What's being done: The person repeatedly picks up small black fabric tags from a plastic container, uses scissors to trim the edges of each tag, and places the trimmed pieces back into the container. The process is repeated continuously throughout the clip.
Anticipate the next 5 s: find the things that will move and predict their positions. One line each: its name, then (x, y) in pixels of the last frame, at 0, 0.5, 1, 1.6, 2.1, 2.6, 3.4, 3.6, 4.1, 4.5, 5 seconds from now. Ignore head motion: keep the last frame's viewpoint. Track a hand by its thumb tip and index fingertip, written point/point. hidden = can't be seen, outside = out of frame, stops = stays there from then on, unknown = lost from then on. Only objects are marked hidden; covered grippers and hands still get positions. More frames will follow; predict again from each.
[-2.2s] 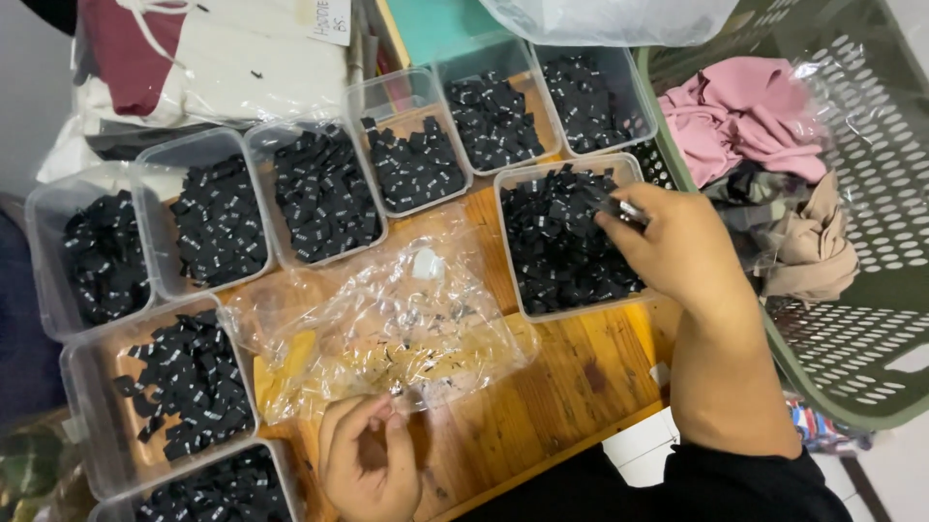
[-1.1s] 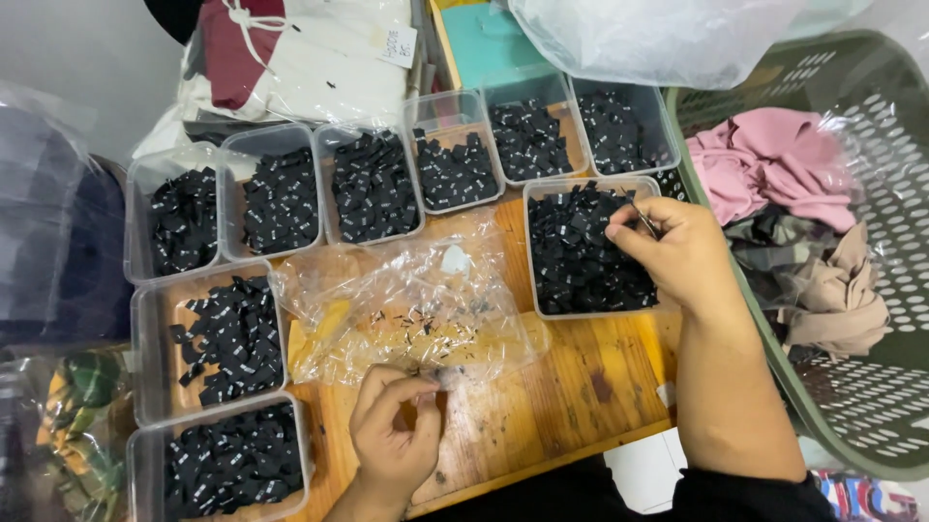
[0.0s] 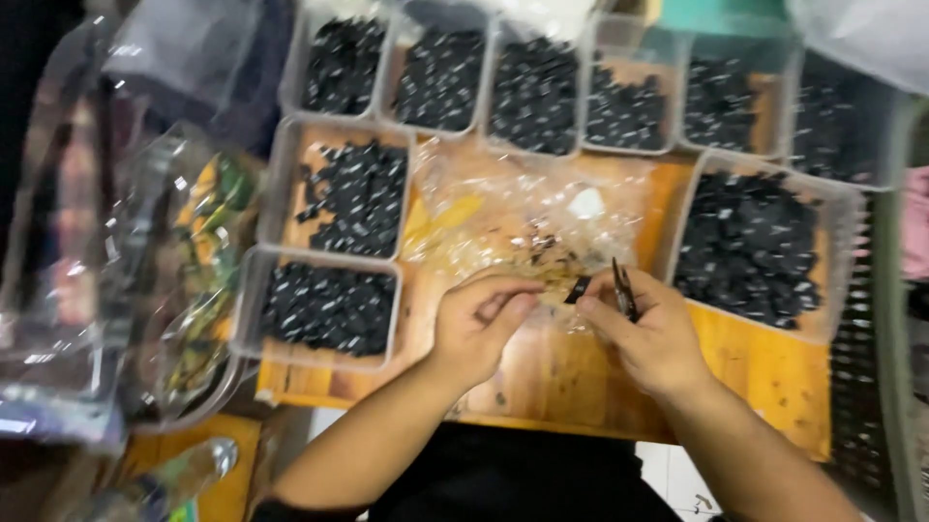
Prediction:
small black thread snips: (624, 291) (581, 310) (569, 308) (575, 320) stops
small black fabric tag: (576, 290) (533, 285) (533, 289) (536, 291) (537, 301) stops
right hand: (576, 298)/(581, 291) (554, 309)/(552, 290) (576, 316)/(567, 295) (557, 328)/(564, 298) (571, 325)/(570, 302) (570, 337)/(574, 315) (572, 323)/(564, 304) (573, 325)/(568, 308) stops

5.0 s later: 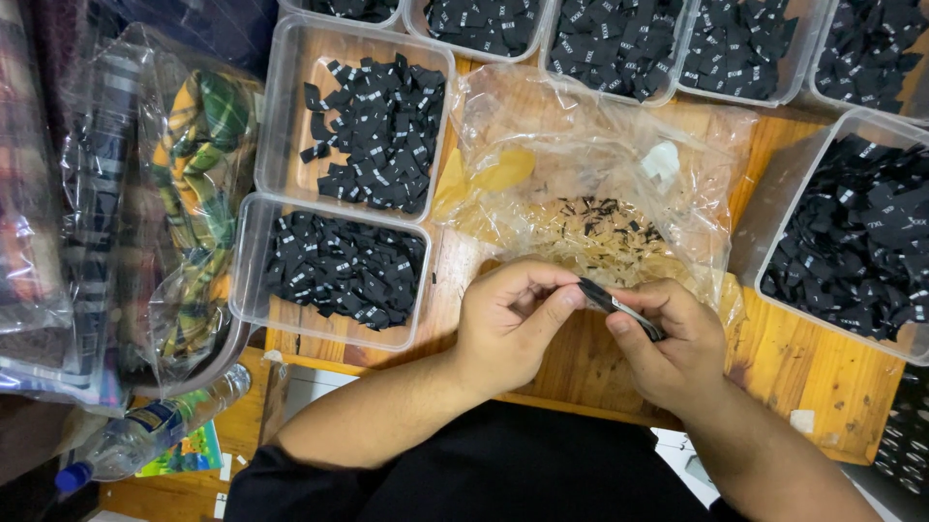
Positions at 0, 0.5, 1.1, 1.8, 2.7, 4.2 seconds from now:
small black fabric tag: (581, 286) (579, 284) (575, 276) (577, 279) (582, 281) (586, 264)
left hand: (577, 289)/(580, 278) (579, 284)/(582, 276) (573, 276)/(577, 270) (579, 279)/(584, 274) (585, 279)/(590, 279) (562, 284)/(587, 246)
right hand: (612, 308)/(612, 290) (612, 308)/(611, 290) (608, 301)/(610, 287) (610, 308)/(611, 290) (615, 299)/(615, 286) (626, 334)/(621, 295)

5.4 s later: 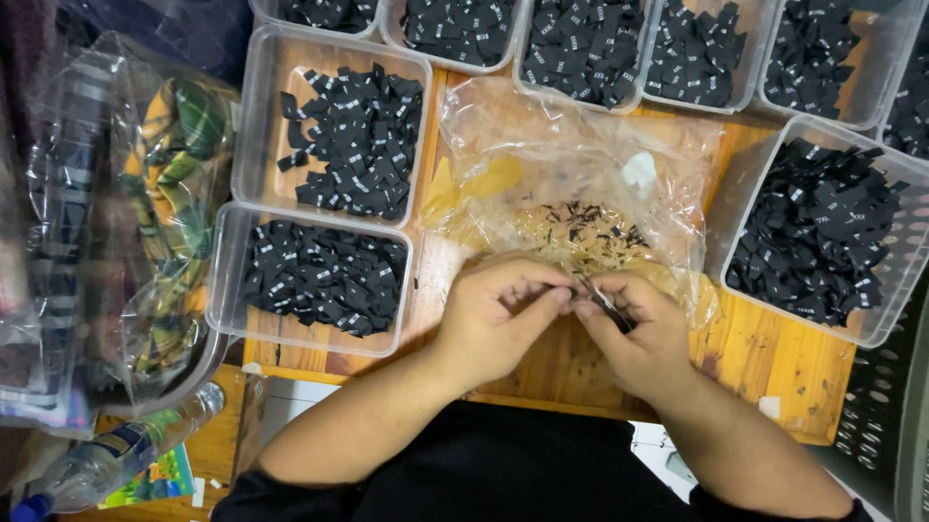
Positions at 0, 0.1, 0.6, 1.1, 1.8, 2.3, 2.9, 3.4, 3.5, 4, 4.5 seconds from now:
small black thread snips: (607, 304) (610, 301) (624, 293) (630, 290) (626, 290) (628, 269) (628, 266) (617, 274) stops
small black fabric tag: (572, 293) (574, 280) (592, 276) (581, 272) (581, 286) (616, 236) (605, 239) (610, 242) stops
left hand: (569, 287)/(573, 280) (568, 279)/(572, 267) (590, 276)/(589, 254) (578, 279)/(584, 246) (595, 289)/(604, 271) (612, 239)/(616, 232) (600, 237)/(605, 231) (602, 244)/(610, 247) (603, 249)/(609, 249) (601, 248)/(609, 248) (601, 243)/(610, 239)
right hand: (580, 299)/(582, 281) (582, 295)/(583, 275) (603, 283)/(606, 269) (608, 281)/(609, 271) (602, 286)/(600, 281) (647, 282)/(615, 277) (641, 277)/(609, 287) (622, 291)/(607, 277) (622, 290)/(605, 282) (624, 274)/(602, 282) (622, 279)/(603, 291)

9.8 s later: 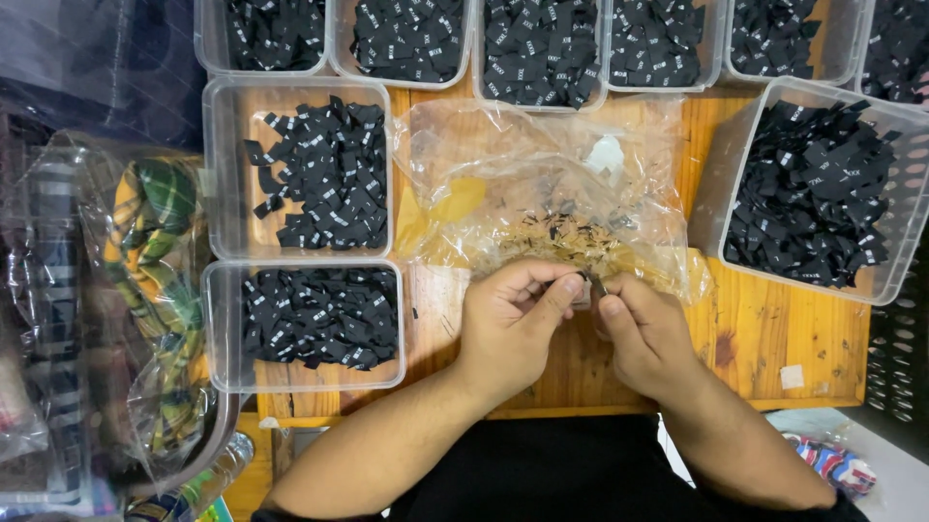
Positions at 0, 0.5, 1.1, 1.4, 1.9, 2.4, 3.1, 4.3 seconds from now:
small black thread snips: (597, 287) (595, 288) (595, 291) (597, 286) (614, 278) (613, 277) (636, 299) outside
small black fabric tag: (582, 276) (582, 277) (580, 281) (582, 280) (562, 274) (560, 265) (592, 292) hidden
left hand: (575, 277)/(583, 273) (574, 276)/(579, 269) (572, 278)/(577, 275) (572, 278)/(579, 274) (544, 263)/(571, 262) (532, 261)/(567, 251) (573, 301)/(584, 247) (585, 325)/(606, 300)
right hand: (607, 295)/(589, 317) (600, 298)/(582, 317) (598, 300)/(583, 318) (602, 295)/(591, 317) (629, 292)/(595, 307) (632, 293)/(588, 292) (604, 295)/(603, 278) outside

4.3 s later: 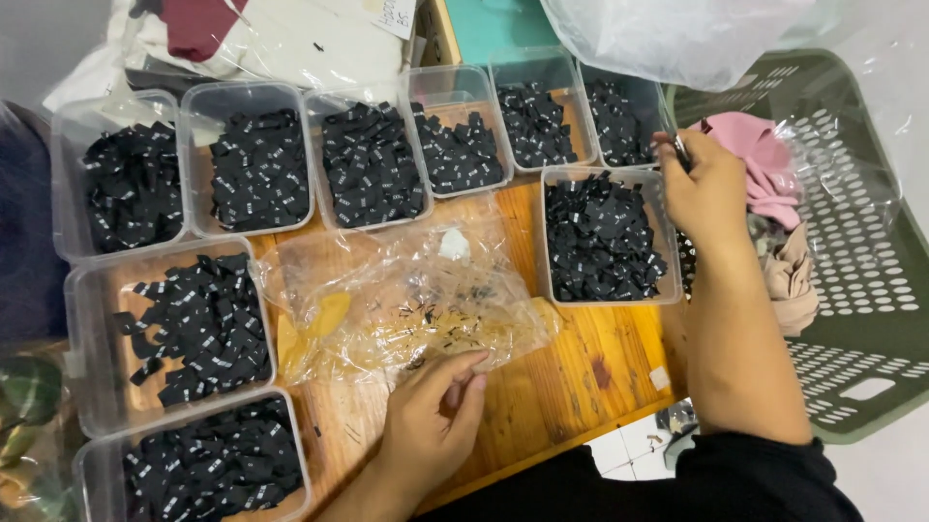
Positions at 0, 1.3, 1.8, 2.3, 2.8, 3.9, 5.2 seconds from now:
small black thread snips: (678, 148) (670, 265) (528, 330) (520, 329) (511, 319) (490, 330) (484, 319)
small black fabric tag: hidden hidden (467, 328) (446, 332) (455, 328) (449, 328) (443, 319)
left hand: (480, 380)/(489, 353) (486, 368)/(493, 350) (461, 341)/(460, 328) (451, 331)/(454, 318) (456, 335)/(457, 316) (444, 331)/(446, 321) (420, 330)/(436, 301)
right hand: (667, 145)/(654, 137) (631, 251)/(632, 252) (484, 330)/(486, 320) (496, 333)/(488, 318) (511, 331)/(490, 318) (490, 334)/(475, 328) (495, 326)/(486, 313)

